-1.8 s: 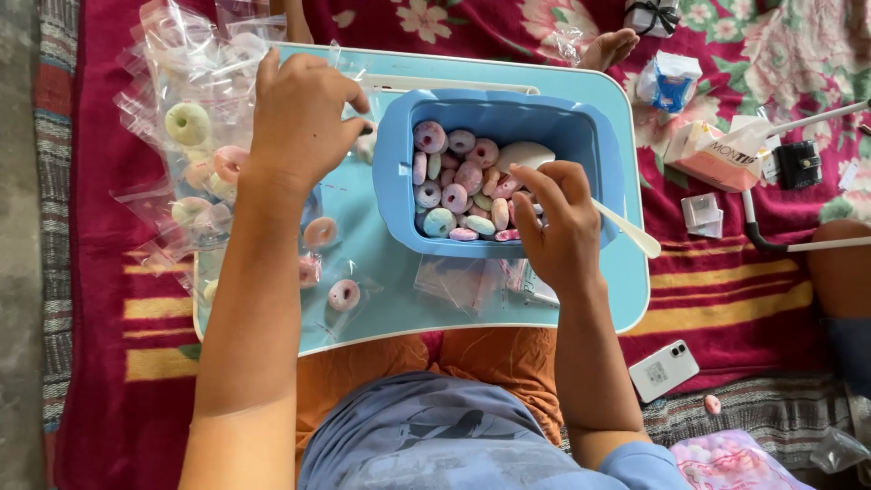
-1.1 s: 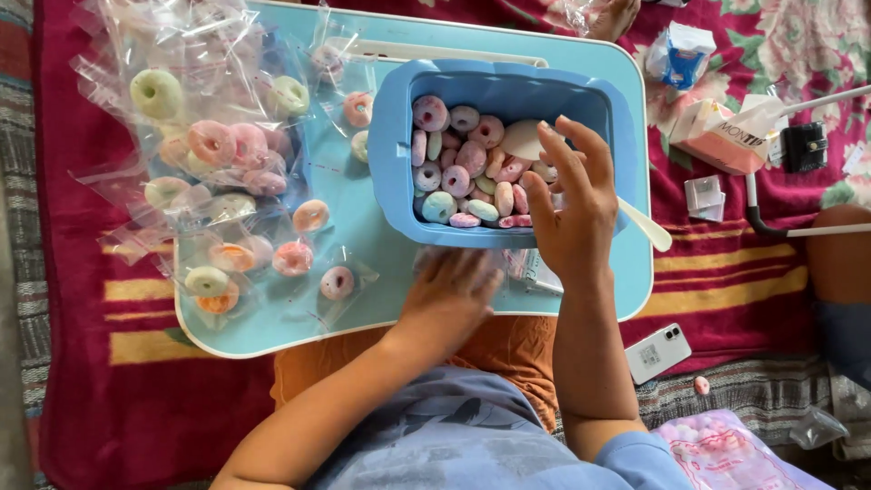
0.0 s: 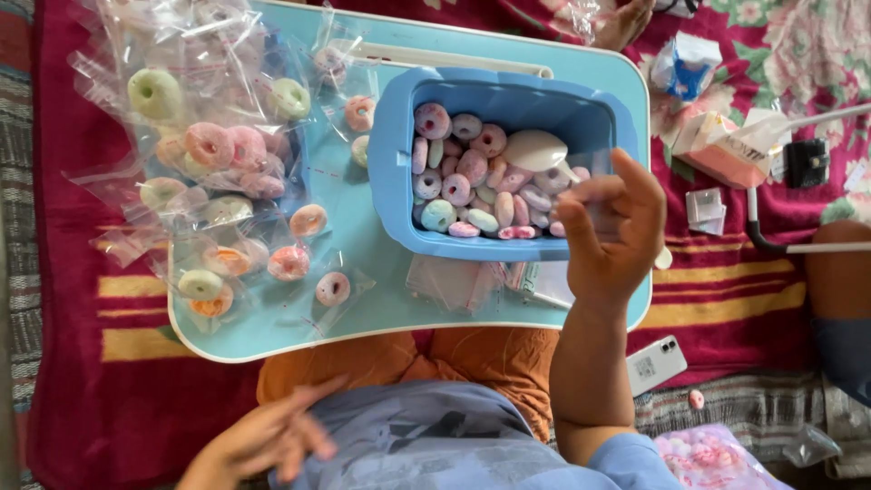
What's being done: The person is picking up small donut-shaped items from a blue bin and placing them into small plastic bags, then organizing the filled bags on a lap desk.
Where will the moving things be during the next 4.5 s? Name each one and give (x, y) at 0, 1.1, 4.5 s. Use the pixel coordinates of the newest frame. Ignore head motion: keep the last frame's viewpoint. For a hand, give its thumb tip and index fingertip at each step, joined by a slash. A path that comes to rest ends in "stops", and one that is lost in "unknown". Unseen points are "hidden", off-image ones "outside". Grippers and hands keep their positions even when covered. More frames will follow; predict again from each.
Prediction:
small clear zip bag: (588, 184) (532, 196) (504, 217)
left hand: (303, 392)/(340, 383) (511, 337)/(512, 321) (363, 423)/(441, 434)
right hand: (567, 206)/(617, 162) (534, 211)/(529, 178) (558, 223)/(548, 219)

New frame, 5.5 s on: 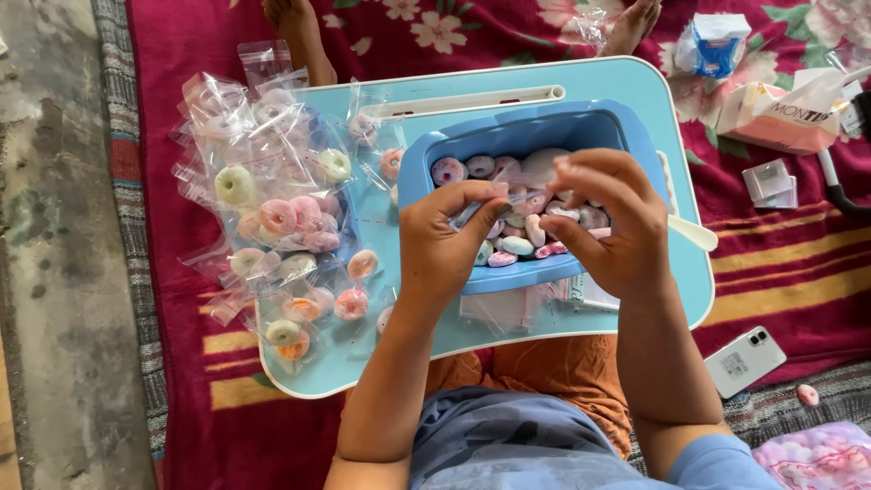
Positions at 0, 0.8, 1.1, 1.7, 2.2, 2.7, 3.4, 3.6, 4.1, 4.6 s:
small clear zip bag: (525, 184) (467, 176) (472, 177) (507, 186) (519, 196) (506, 190) stops
pink mini donut: hidden hidden (501, 198) (504, 200) (505, 215) (490, 214) (488, 214) (484, 211) (490, 206) (491, 207)
left hand: (506, 199)/(503, 194) (465, 195)/(460, 182) (469, 197)/(464, 187) (497, 217)/(501, 199) (523, 240)/(511, 203) (506, 220)/(504, 200) (497, 219)/(491, 182) (497, 219)/(490, 182) (503, 221)/(491, 177) (523, 232)/(500, 171)
right hand: (539, 214)/(551, 173) (516, 197)/(492, 200) (515, 193)/(509, 192) (529, 201)/(521, 187) (530, 208)/(501, 209) (513, 230)/(502, 198) (504, 223)/(503, 201) (503, 222)/(500, 205) (503, 215)/(492, 207) (507, 204)/(497, 207)

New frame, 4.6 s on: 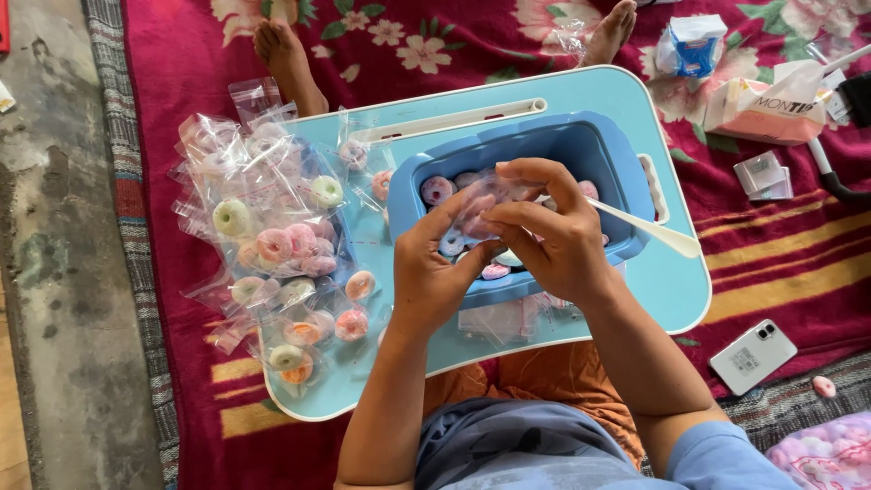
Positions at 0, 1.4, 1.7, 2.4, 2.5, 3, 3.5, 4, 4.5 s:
small clear zip bag: (485, 201) (480, 199) (485, 201) (487, 202) (487, 198) (492, 199) (486, 201) (404, 210) (353, 240)
pink mini donut: (478, 218) (473, 218) (477, 216) (477, 213) (479, 209) (481, 213) (483, 210) (419, 210) (355, 231)
left hand: (510, 240)/(483, 183) (494, 223)/(481, 196) (496, 223)/(485, 194) (492, 226)/(478, 192) (497, 228)/(480, 193) (492, 228)/(481, 189) (495, 227)/(487, 191) (434, 225)/(419, 211) (361, 231)/(344, 235)
right hand: (493, 214)/(483, 218) (486, 238)/(478, 210) (488, 235)/(476, 213) (492, 223)/(472, 216) (491, 219)/(474, 215) (489, 215)/(474, 215) (484, 215)/(475, 209) (513, 226)/(525, 184) (505, 229)/(504, 199)

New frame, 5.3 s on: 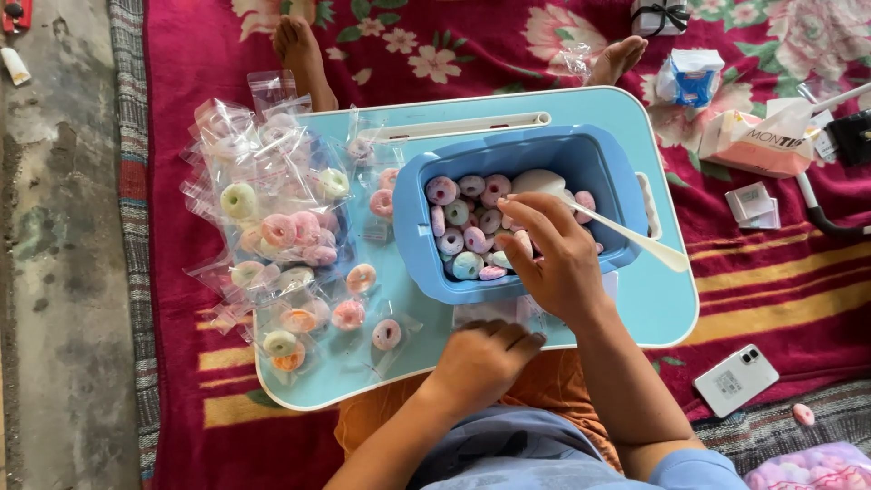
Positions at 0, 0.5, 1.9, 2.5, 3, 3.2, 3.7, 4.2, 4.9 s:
small clear zip bag: (487, 316) (491, 313) (517, 211) (518, 221) stops
left hand: (523, 345)/(538, 337) (502, 322)/(515, 300) (507, 223)/(516, 205) (516, 236)/(527, 200) (501, 220)/(514, 205) stops
right hand: (502, 235)/(502, 207) (495, 239)/(497, 209) (531, 217)/(523, 185) (539, 214)/(532, 218) (536, 212)/(525, 213) (533, 212)/(524, 212) (532, 216)/(521, 211) (527, 221)/(519, 216) (520, 224)/(516, 214)

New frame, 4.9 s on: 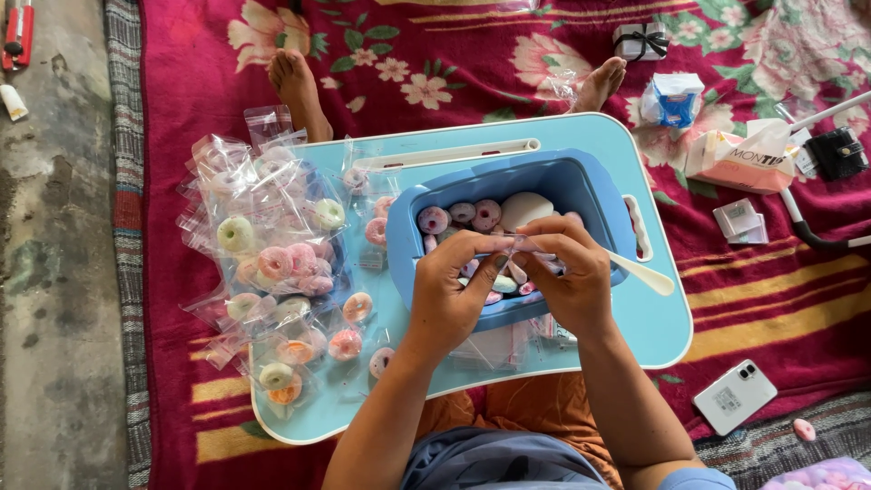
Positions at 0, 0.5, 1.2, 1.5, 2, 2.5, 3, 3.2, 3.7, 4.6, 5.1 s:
left hand: (503, 253)/(516, 239) (498, 252)/(511, 245) (500, 250)/(510, 248) (496, 249)/(508, 248) (495, 248)/(503, 249) (493, 247)/(501, 246) (497, 249)/(508, 245) (494, 252)/(507, 243) (481, 242)/(498, 247) (521, 279)/(525, 246) (501, 248)/(512, 256)
right hand: (518, 252)/(514, 243) (524, 249)/(516, 240) (523, 248)/(516, 240) (522, 248)/(515, 240) (525, 246)/(515, 242) (536, 241)/(519, 238) (541, 240)/(519, 234) (546, 241)/(520, 234) (536, 243)/(528, 220) (537, 250)/(559, 201) (512, 286)/(521, 260)

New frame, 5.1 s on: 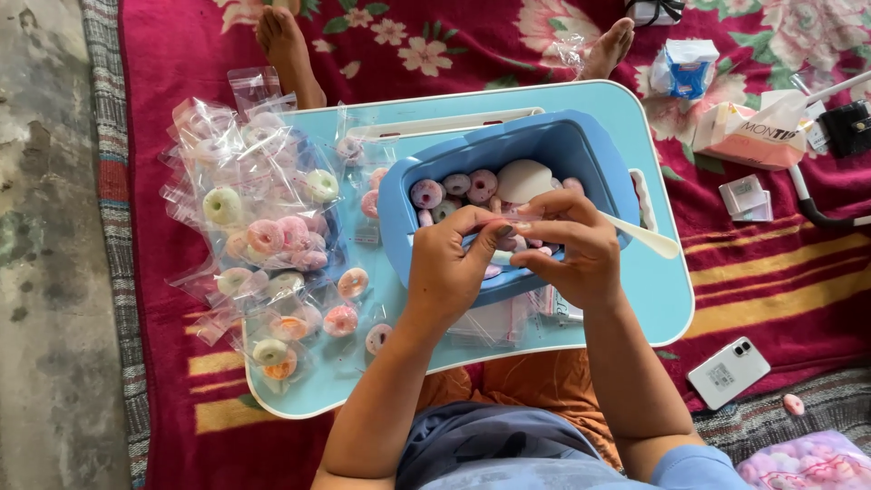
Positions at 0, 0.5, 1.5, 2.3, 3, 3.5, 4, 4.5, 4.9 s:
small clear zip bag: (514, 226) (510, 222) (525, 222) (519, 227) (529, 226) (511, 206) (482, 192) (507, 198) (509, 200)
left hand: (500, 216)/(512, 225) (516, 227)/(514, 207) (516, 226)/(518, 214) (536, 250)/(529, 210) (511, 242)/(535, 231) (495, 223)/(494, 217) (467, 209)/(468, 201) (488, 221)/(474, 189) (486, 221)/(471, 189)
right hand: (511, 257)/(521, 229) (528, 220)/(528, 207) (524, 228)/(544, 185) (544, 217)/(523, 217) (553, 225)/(531, 256) (536, 234)/(525, 213) (520, 224)/(511, 221) (506, 238)/(513, 237) (577, 210)/(602, 200)

